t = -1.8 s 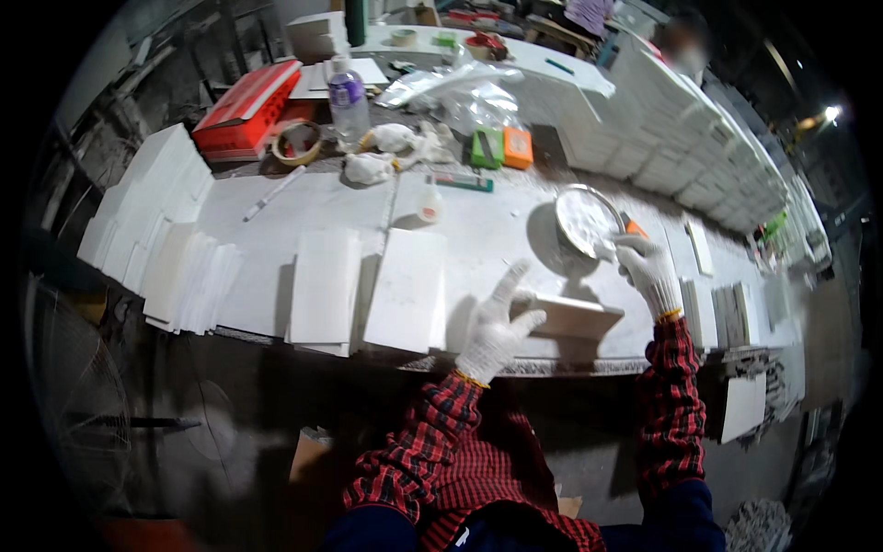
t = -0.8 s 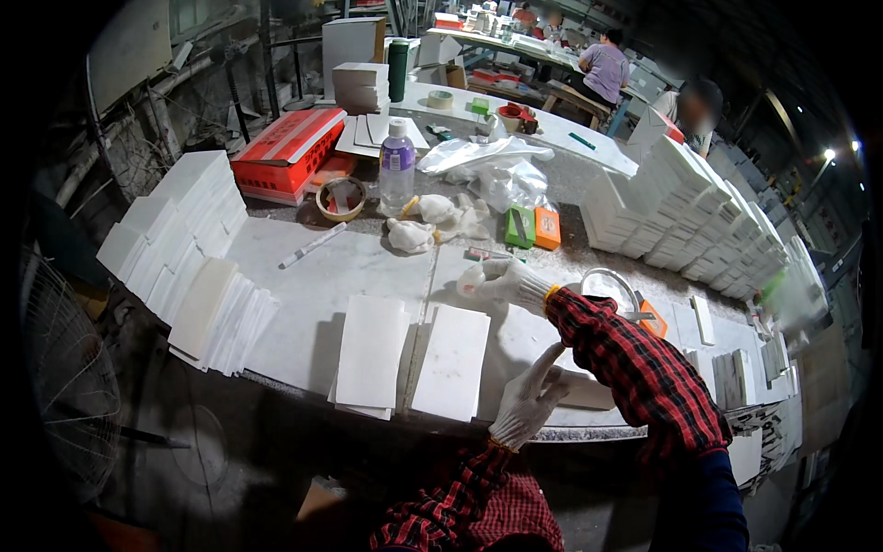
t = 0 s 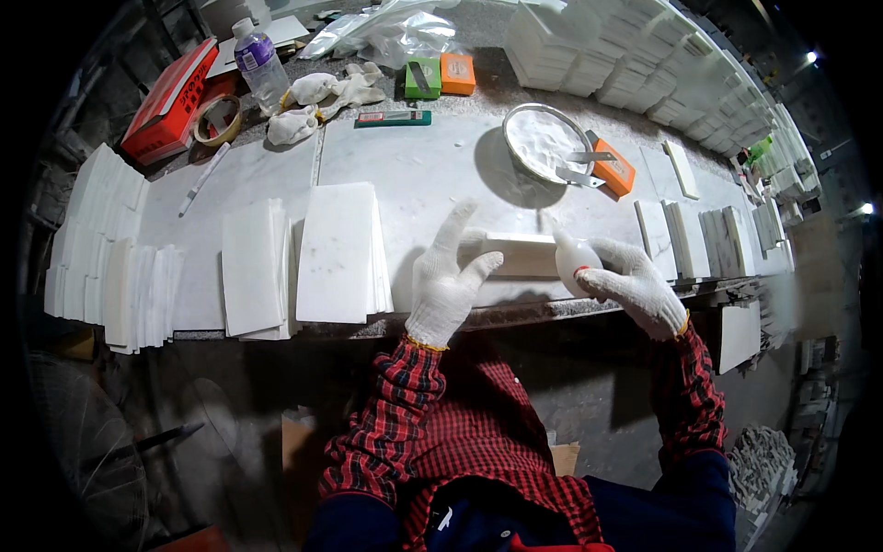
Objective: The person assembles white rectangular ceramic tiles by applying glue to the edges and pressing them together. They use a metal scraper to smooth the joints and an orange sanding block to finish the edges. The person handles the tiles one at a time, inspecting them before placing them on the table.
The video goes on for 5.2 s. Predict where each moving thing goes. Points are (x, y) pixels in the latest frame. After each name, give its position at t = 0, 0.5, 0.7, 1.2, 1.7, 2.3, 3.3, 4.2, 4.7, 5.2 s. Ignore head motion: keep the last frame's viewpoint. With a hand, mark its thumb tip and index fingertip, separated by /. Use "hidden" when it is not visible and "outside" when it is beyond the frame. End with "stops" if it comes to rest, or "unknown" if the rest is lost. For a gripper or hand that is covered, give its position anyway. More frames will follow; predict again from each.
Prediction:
small white glue bottle with red label: (575, 262) (559, 264) (557, 264) (556, 264) (556, 263) (557, 263) (553, 262) (512, 155) (446, 150) (446, 150)
right hand: (580, 272)/(571, 254) (565, 263)/(554, 259) (565, 259)/(552, 259) (565, 261)/(553, 260) (562, 258)/(555, 259) (567, 258)/(558, 260) (562, 258)/(555, 259) (513, 160)/(508, 151) (440, 163)/(447, 147) (567, 234)/(561, 203)

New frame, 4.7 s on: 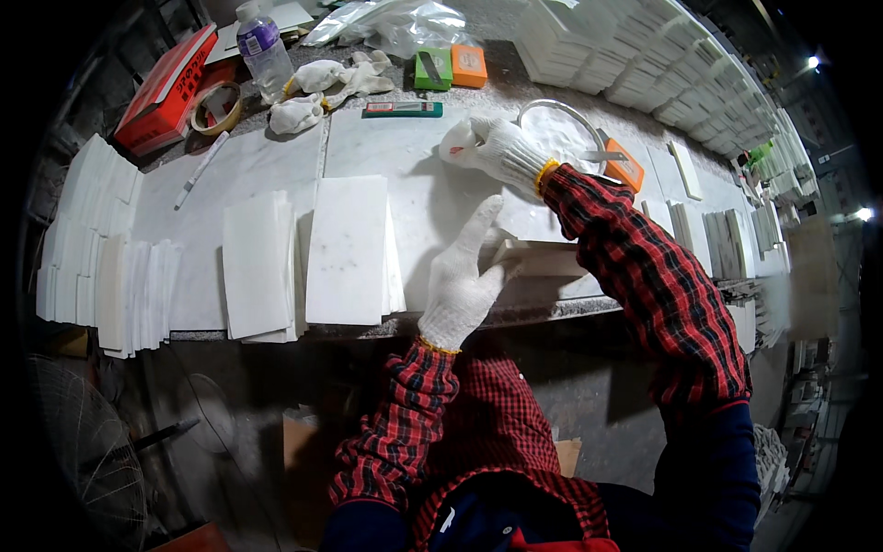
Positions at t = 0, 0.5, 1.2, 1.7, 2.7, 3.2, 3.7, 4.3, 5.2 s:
white rectangular tile: (541, 258) (549, 257) (546, 249) (555, 254) (557, 256) (557, 255) (551, 255) (554, 255) (569, 222)
flat metal scraper blade: (596, 177) (596, 177) (596, 177) (591, 176) (583, 191) (556, 215) (555, 217) (586, 175) (578, 167)
left hand: (507, 259)/(494, 198) (512, 262)/(491, 199) (508, 248)/(493, 229) (509, 255)/(500, 230) (504, 255)/(503, 228) (507, 254)/(504, 227) (504, 255)/(499, 231) (500, 255)/(500, 232) (530, 209)/(527, 201)
right hand: (453, 157)/(459, 141) (583, 234)/(576, 203) (586, 255)/(584, 239) (591, 175)/(594, 164) (615, 192)/(594, 187) (588, 207)/(568, 204) (586, 212)/(569, 202) (616, 176)/(599, 172) (597, 162)/(584, 161)

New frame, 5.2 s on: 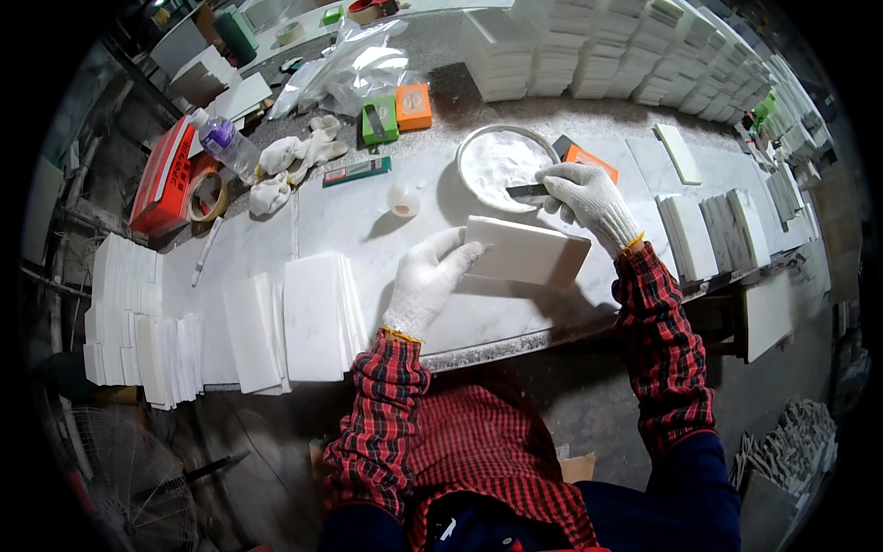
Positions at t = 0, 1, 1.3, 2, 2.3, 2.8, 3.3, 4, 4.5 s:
white rectangular tile: (524, 253) (536, 234) (532, 234) (532, 236) (540, 244) (516, 286) (524, 286) (520, 295) (524, 286)
flat metal scraper blade: (530, 190) (530, 187) (529, 190) (570, 206) (578, 222) (508, 284) (501, 286) (511, 267) (484, 288)
left hand: (478, 249)/(480, 239) (496, 226)/(496, 227) (496, 222)/(497, 227) (501, 230)/(487, 217) (501, 244)/(498, 220) (480, 324)/(476, 302) (487, 321)/(482, 299) stops
right hand: (552, 178)/(542, 178) (561, 176)/(547, 175) (563, 181)/(550, 179) (597, 223)/(591, 207) (602, 250)/(599, 226) (539, 307)/(531, 286) (532, 311)/(525, 288) (533, 301)/(523, 277) (522, 314)/(515, 290)

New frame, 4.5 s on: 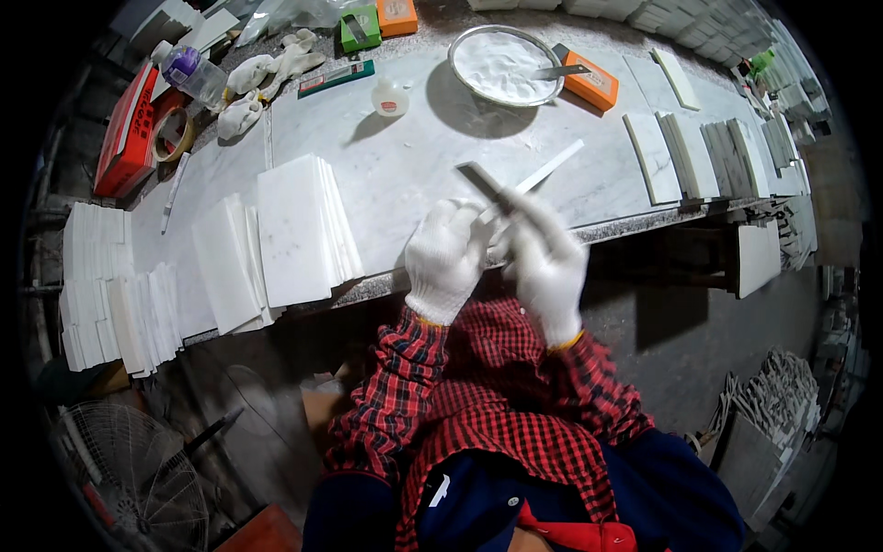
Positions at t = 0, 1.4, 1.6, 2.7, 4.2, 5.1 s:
white rectangular tile: (527, 186) (529, 193) (525, 198) (521, 202) (536, 207) (526, 203)
flat metal scraper blade: (484, 186) (600, 160) (585, 139) (547, 140) (468, 192) (625, 177)
left hand: (488, 227)/(482, 207) (459, 215)/(473, 192) (449, 215)/(472, 195) (467, 216)/(459, 197) (486, 232)/(481, 222) (490, 218)/(480, 204)
right hand: (529, 213)/(519, 188) (614, 191)/(593, 193) (604, 153)/(590, 171) (576, 142)/(571, 164) (510, 222)/(505, 191) (630, 211)/(626, 185)

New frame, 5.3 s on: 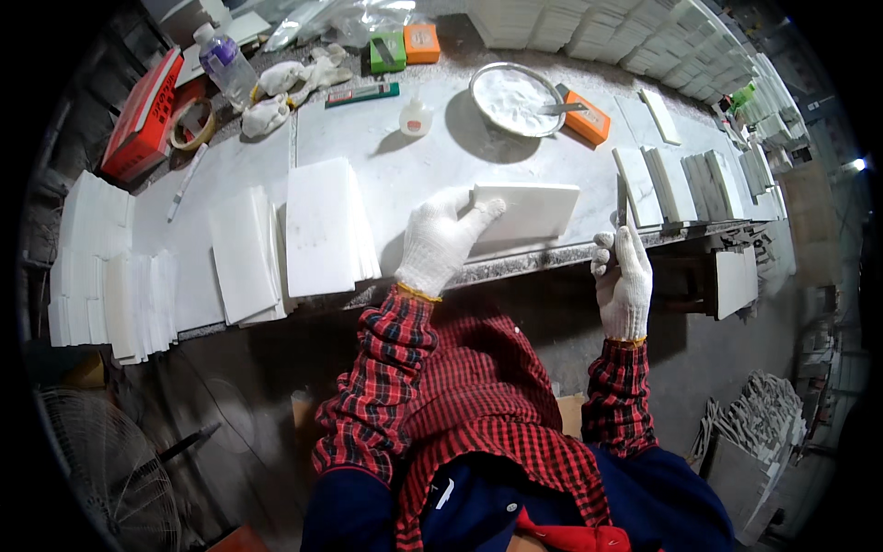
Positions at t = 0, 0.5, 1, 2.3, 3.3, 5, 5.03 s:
white rectangular tile: (523, 213) (540, 258) (535, 268) (498, 287) (563, 262) (573, 266) (575, 265)
flat metal scraper blade: (621, 201) (628, 204) (613, 245) (539, 127) (561, 127) stops
orange sanding block: (586, 117) (586, 117) (586, 117) (586, 117) (637, 268) (591, 284) (586, 290)
left hand: (498, 208)/(489, 202) (516, 203)/(511, 231) (479, 221)/(499, 209) (490, 257)/(462, 221) (571, 238)/(576, 195) (589, 236)/(599, 226) (590, 236)/(599, 227)
right hand: (627, 232)/(616, 216) (611, 226)/(596, 225) (591, 263)/(581, 258) (558, 135)/(556, 121) (648, 265)/(643, 243) (598, 278)/(610, 273) (593, 281)/(608, 275)

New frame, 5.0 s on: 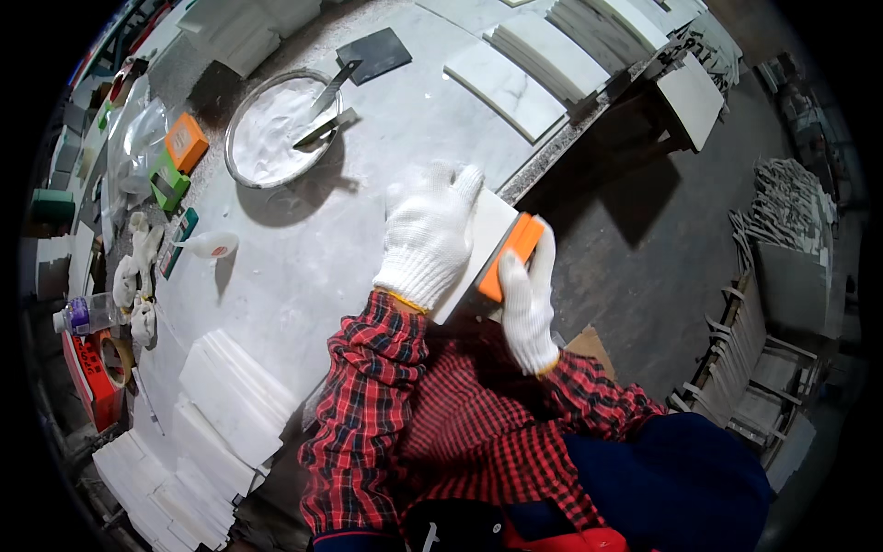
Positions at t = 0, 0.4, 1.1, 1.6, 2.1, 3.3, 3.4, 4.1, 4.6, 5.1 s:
white rectangular tile: (473, 248) (471, 248) (473, 257) (475, 255) (473, 253) (470, 253) (474, 254) (468, 250) (459, 237) (457, 239)
orange sanding block: (509, 257) (511, 255) (508, 275) (531, 224) (536, 245) (521, 254) (514, 257) (549, 235) (392, 105) (416, 116)
left hand: (470, 201)/(476, 180) (466, 200)/(474, 179) (470, 207)/(477, 187) (470, 204)/(475, 188) (471, 198)/(478, 182) (469, 199)/(475, 181) (470, 200)/(476, 181) (464, 196)/(471, 177) (451, 194)/(452, 171) (453, 196)/(462, 175)
right hand: (507, 251)/(529, 215) (518, 228)/(530, 201) (528, 258)/(527, 230) (532, 220)/(533, 200) (543, 234)/(551, 217) (541, 247)/(541, 219) (536, 241)/(534, 218) (554, 221)/(566, 206) (399, 126)/(401, 89) (450, 274)/(443, 303)

